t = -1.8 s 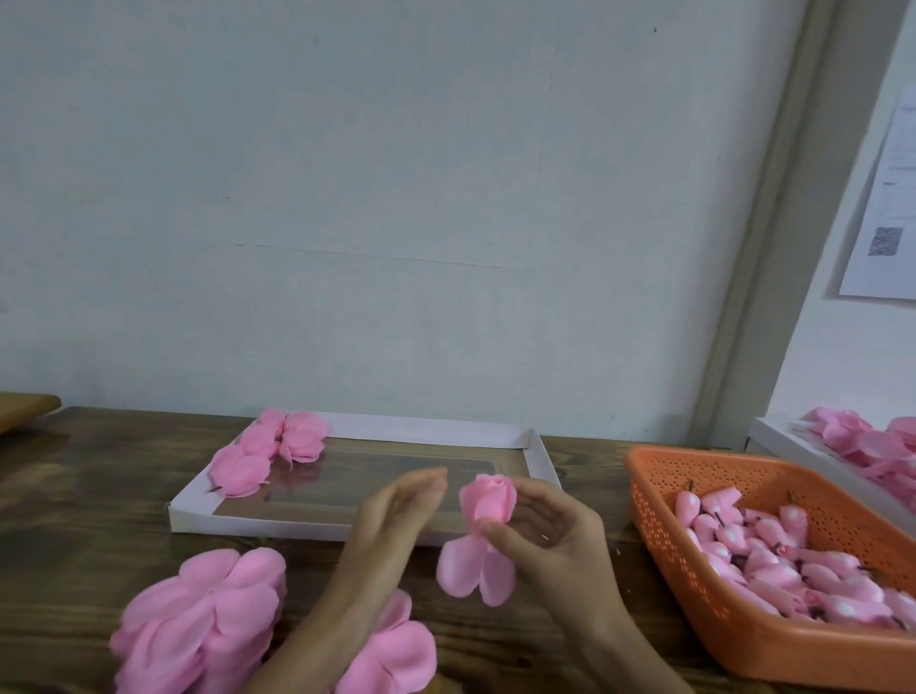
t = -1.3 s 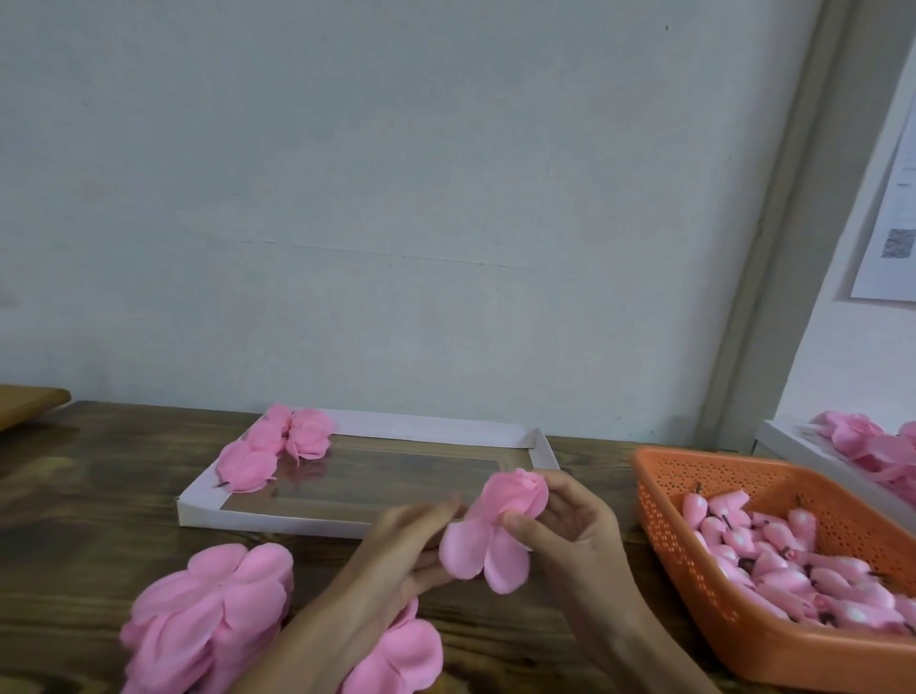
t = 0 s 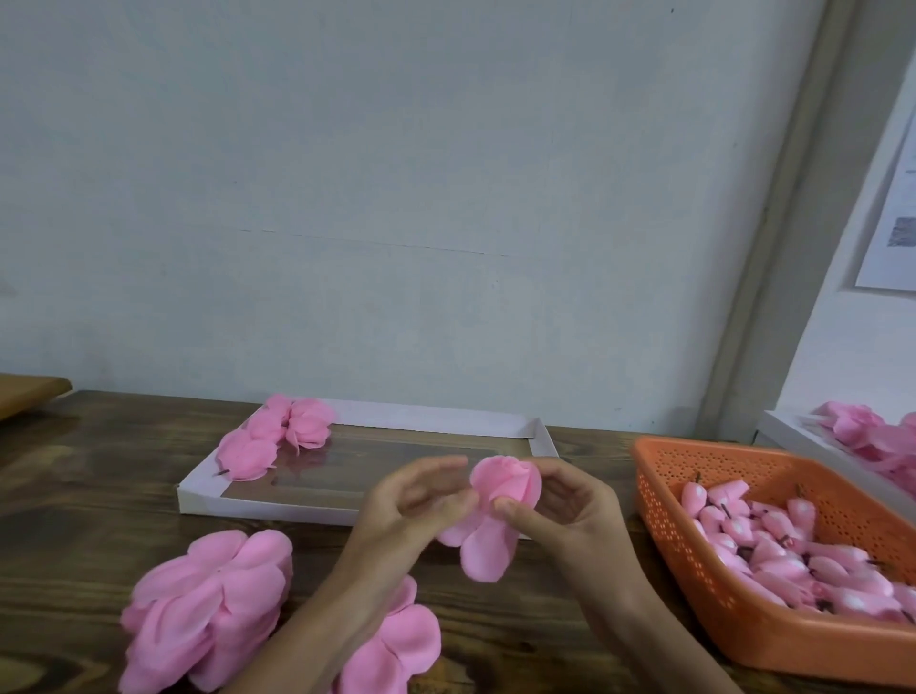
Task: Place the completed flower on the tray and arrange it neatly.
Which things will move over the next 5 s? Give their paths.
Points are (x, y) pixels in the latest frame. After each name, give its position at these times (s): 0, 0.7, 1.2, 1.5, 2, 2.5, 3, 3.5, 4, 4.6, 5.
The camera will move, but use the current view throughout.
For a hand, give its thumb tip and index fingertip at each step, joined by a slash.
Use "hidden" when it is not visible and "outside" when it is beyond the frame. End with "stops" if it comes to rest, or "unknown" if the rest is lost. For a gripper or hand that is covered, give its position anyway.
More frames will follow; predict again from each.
pink foam rose: (497, 504) (490, 515) (497, 511) (519, 493) (499, 507) (503, 511) (468, 500) (446, 491) (462, 493) (465, 496) (479, 495)
left hand: (478, 494)/(475, 467) (470, 492)/(480, 483) (487, 505)/(491, 474) (481, 513)/(481, 514) (468, 494)/(473, 478) (504, 512)/(514, 477) (461, 491)/(483, 480) (432, 484)/(457, 481) (455, 488)/(476, 474) (453, 485)/(477, 479) (466, 494)/(491, 478)
right hand: (492, 504)/(501, 469) (481, 527)/(490, 492) (490, 517)/(493, 473) (511, 494)/(512, 463) (490, 515)/(489, 484) (483, 512)/(525, 493) (471, 523)/(508, 461) (461, 538)/(491, 526) (447, 544)/(476, 513) (455, 542)/(464, 530) (471, 516)/(489, 516)

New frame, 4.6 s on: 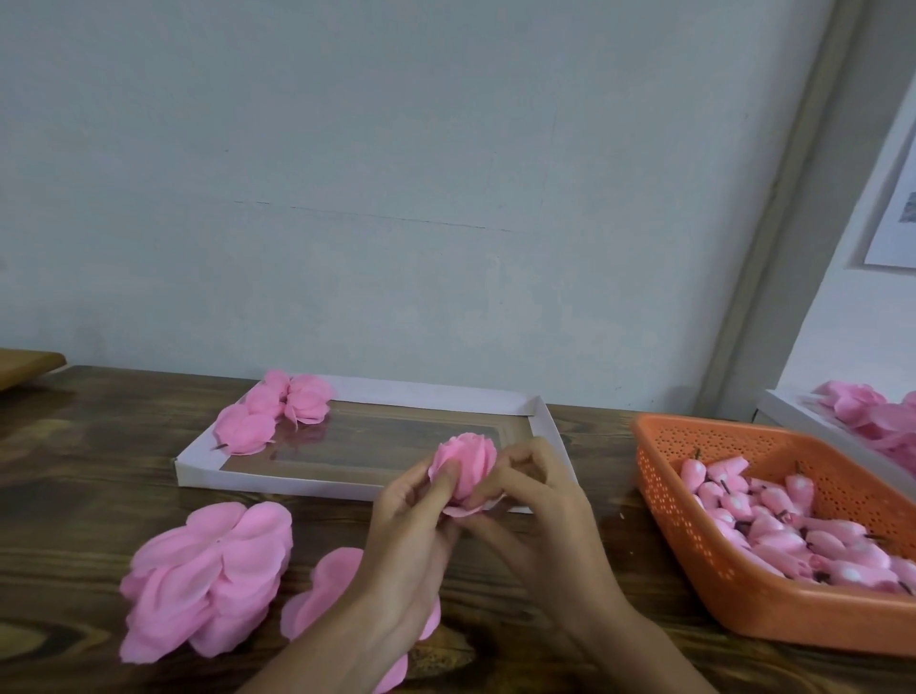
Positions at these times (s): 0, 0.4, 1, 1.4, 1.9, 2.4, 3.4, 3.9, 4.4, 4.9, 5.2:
pink foam rose: (465, 468) (479, 468) (489, 473) (487, 478) (504, 467) (493, 476) (472, 472) (469, 485) (469, 512) (496, 481) (524, 459)
left hand: (454, 458)/(478, 452) (466, 467)/(492, 451) (479, 475)/(484, 446) (452, 473)/(447, 464) (447, 468)/(467, 447) (481, 513)/(504, 456) (486, 497)/(492, 463) (490, 533)/(493, 465) (495, 549)/(485, 495) (485, 549)/(499, 466) (474, 500)/(486, 445)
right hand: (455, 513)/(464, 501) (471, 488)/(489, 488) (474, 491)/(492, 490) (476, 493)/(490, 449) (489, 483)/(502, 441) (472, 495)/(484, 449) (487, 496)/(499, 447) (484, 506)/(488, 467) (478, 523)/(466, 486) (505, 493)/(501, 448) (530, 473)/(530, 425)

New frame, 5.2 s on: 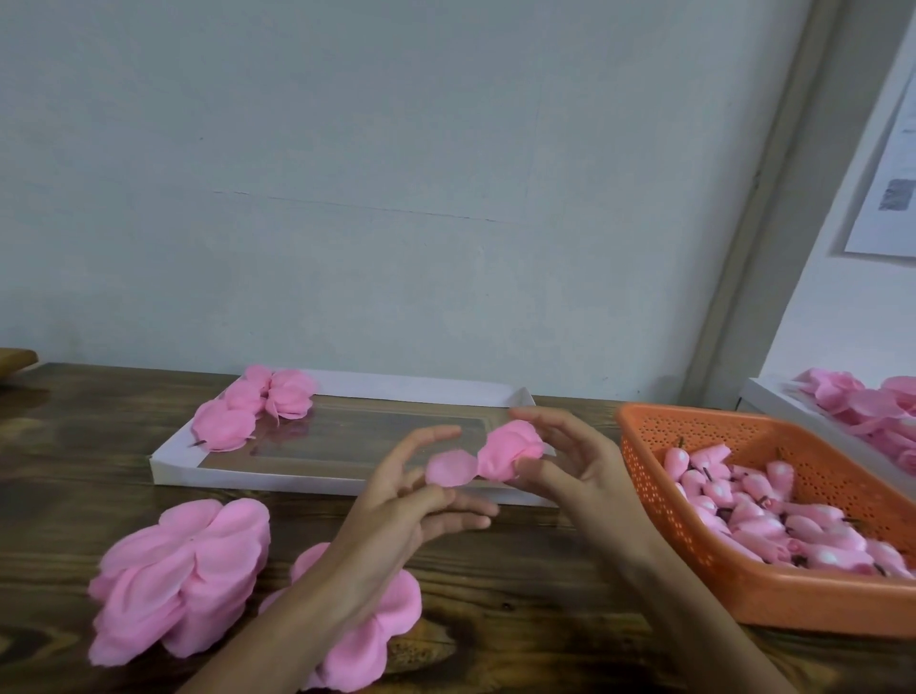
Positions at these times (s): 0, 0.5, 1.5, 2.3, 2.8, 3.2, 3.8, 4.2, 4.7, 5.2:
pink foam rose: (504, 451) (495, 484) (491, 466) (473, 480) (479, 478) (456, 521) (428, 501) (428, 495) (391, 479) (419, 481)
left hand: (455, 493)/(467, 437) (460, 473)/(463, 471) (456, 457)/(450, 461) (453, 459)/(458, 457) (451, 500)/(461, 460) (489, 550)/(489, 495) (483, 521)/(472, 499) (475, 511)/(456, 486) (470, 469)/(453, 464) (483, 499)/(481, 479)
right hand: (510, 464)/(509, 416) (503, 483)/(503, 460) (505, 476)/(503, 456) (470, 499)/(475, 460) (478, 495)/(488, 466) (453, 547)/(449, 501) (448, 509)/(441, 482) (441, 503)/(432, 475) (402, 533)/(412, 476) (418, 505)/(398, 489)

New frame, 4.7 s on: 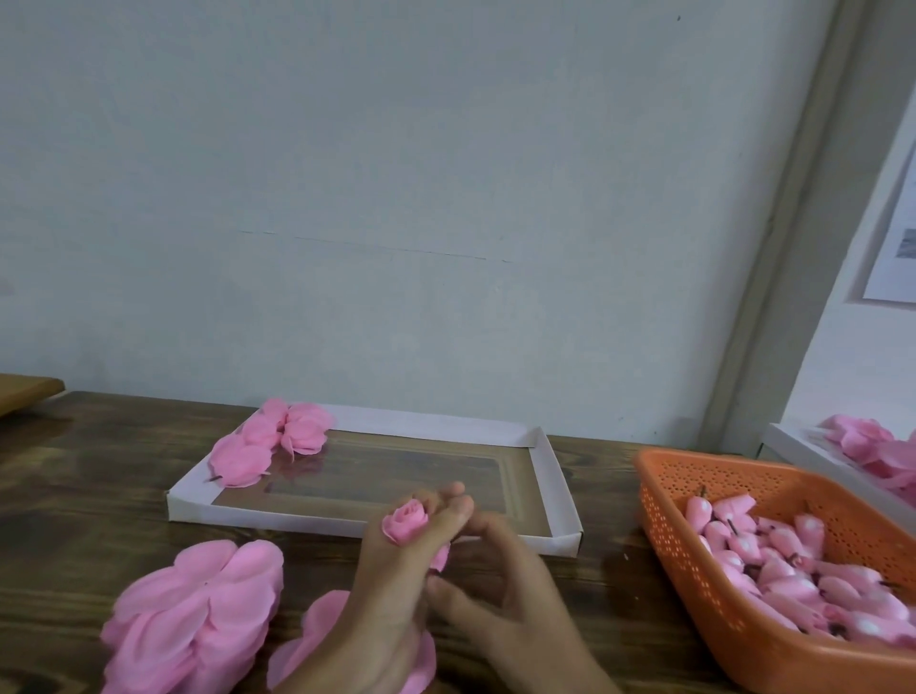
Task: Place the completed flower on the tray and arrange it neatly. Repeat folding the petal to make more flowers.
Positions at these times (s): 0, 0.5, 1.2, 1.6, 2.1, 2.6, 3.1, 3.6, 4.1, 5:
pink foam rose: (409, 527) (438, 532) (421, 533) (422, 533) (422, 536) (416, 532) (428, 536) (429, 521) (429, 528) (458, 527)
left hand: (490, 520)/(472, 512) (505, 554)/(502, 532) (494, 526)/(479, 560) (464, 552)/(455, 534) (470, 539)/(474, 508) (483, 523)/(462, 527) (502, 544)/(460, 555) (496, 529)/(469, 500) (502, 526)/(488, 546) (482, 574)/(491, 558)
right hand: (420, 586)/(430, 524) (437, 557)/(417, 538) (419, 542)/(403, 563) (439, 573)/(422, 516) (436, 574)/(416, 527) (426, 585)/(449, 512) (445, 543)/(413, 557) (430, 551)/(426, 510) (423, 546)/(401, 533) (430, 572)/(469, 568)

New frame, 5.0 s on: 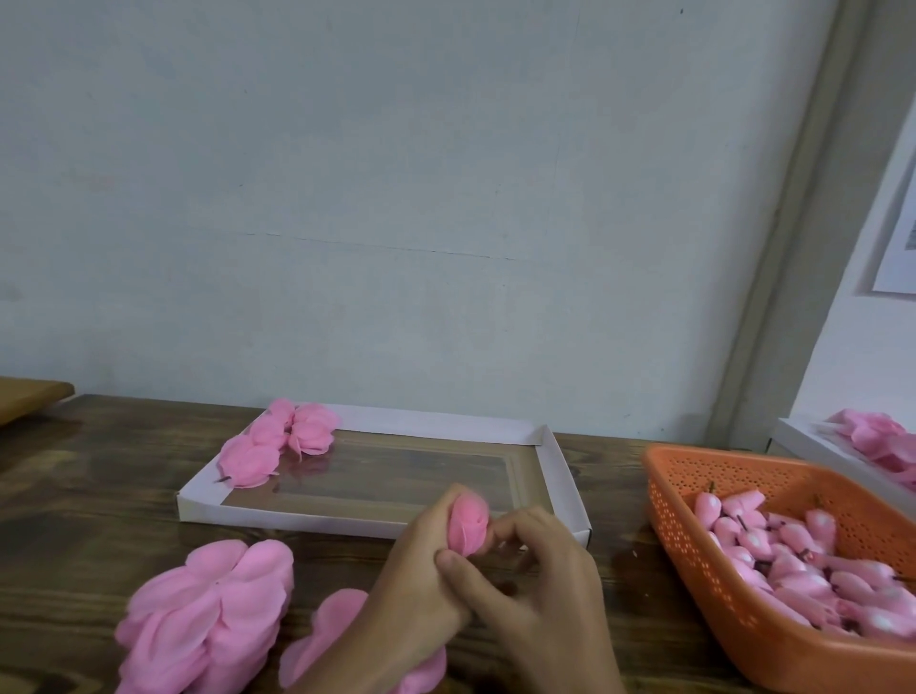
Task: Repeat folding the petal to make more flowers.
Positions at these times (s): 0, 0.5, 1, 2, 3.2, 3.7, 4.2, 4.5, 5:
pink foam rose: (467, 524) (460, 538) (344, 401) (308, 438) (291, 453) stops
pink five-petal foam sheet: hidden hidden (371, 629) (371, 629) (385, 622) (376, 613) (365, 556) (424, 492) (457, 530)
pink foam bud with stem: hidden hidden hidden hidden hidden hidden hidden (646, 350) (523, 480)
left hand: (491, 571)/(500, 555) (504, 552)/(487, 559) (373, 409)/(338, 424) (305, 449)/(324, 432) (399, 576)/(402, 576) (389, 558)/(386, 567) (387, 502)/(370, 520) (447, 430)/(434, 459) (457, 498)/(459, 500)
right hand: (439, 570)/(478, 565) (445, 563)/(492, 551) (511, 508)/(518, 500) (700, 410)/(699, 411) (801, 565)/(759, 533) (819, 561)/(781, 534) (837, 525)/(808, 502) (646, 369)/(623, 334) (514, 499)/(521, 480)

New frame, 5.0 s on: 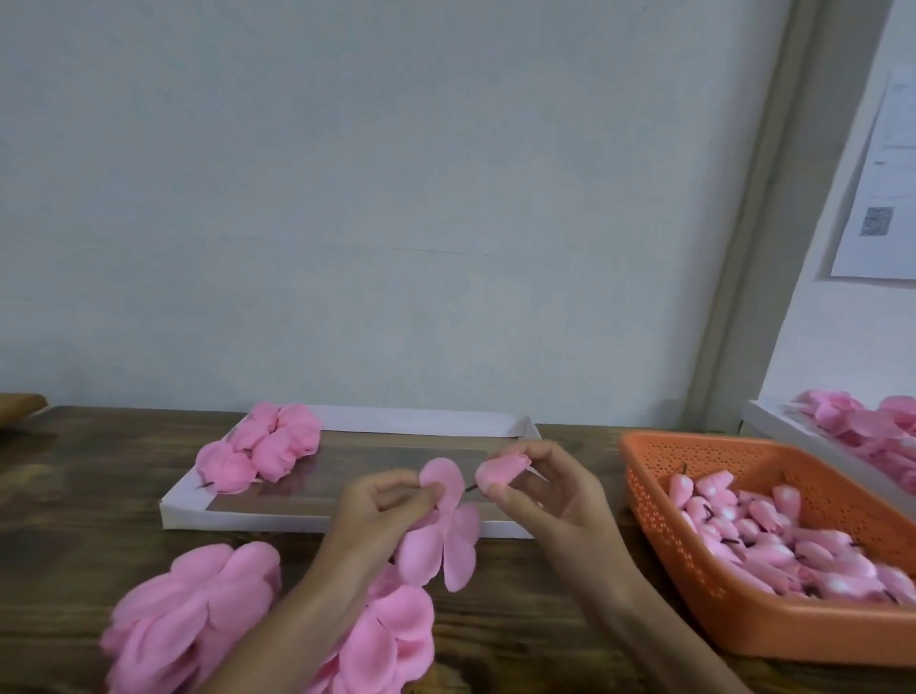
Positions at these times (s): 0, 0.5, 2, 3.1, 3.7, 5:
pink five-petal foam sheet: (441, 522) (447, 533) (475, 536) (477, 521) (461, 538) (465, 539)
pink foam bud with stem: (502, 471) (473, 503) (481, 488) (504, 483) (481, 507) (493, 514)
left hand: (440, 491)/(442, 493) (444, 494)/(449, 502) (473, 507)/(480, 470) (458, 494)/(456, 504) (456, 490)/(450, 494) (455, 491)/(444, 505)
right hand: (494, 489)/(500, 471) (468, 521)/(469, 496) (477, 503)/(485, 479) (497, 501)/(501, 481) (477, 519)/(473, 496) (478, 525)/(476, 501)

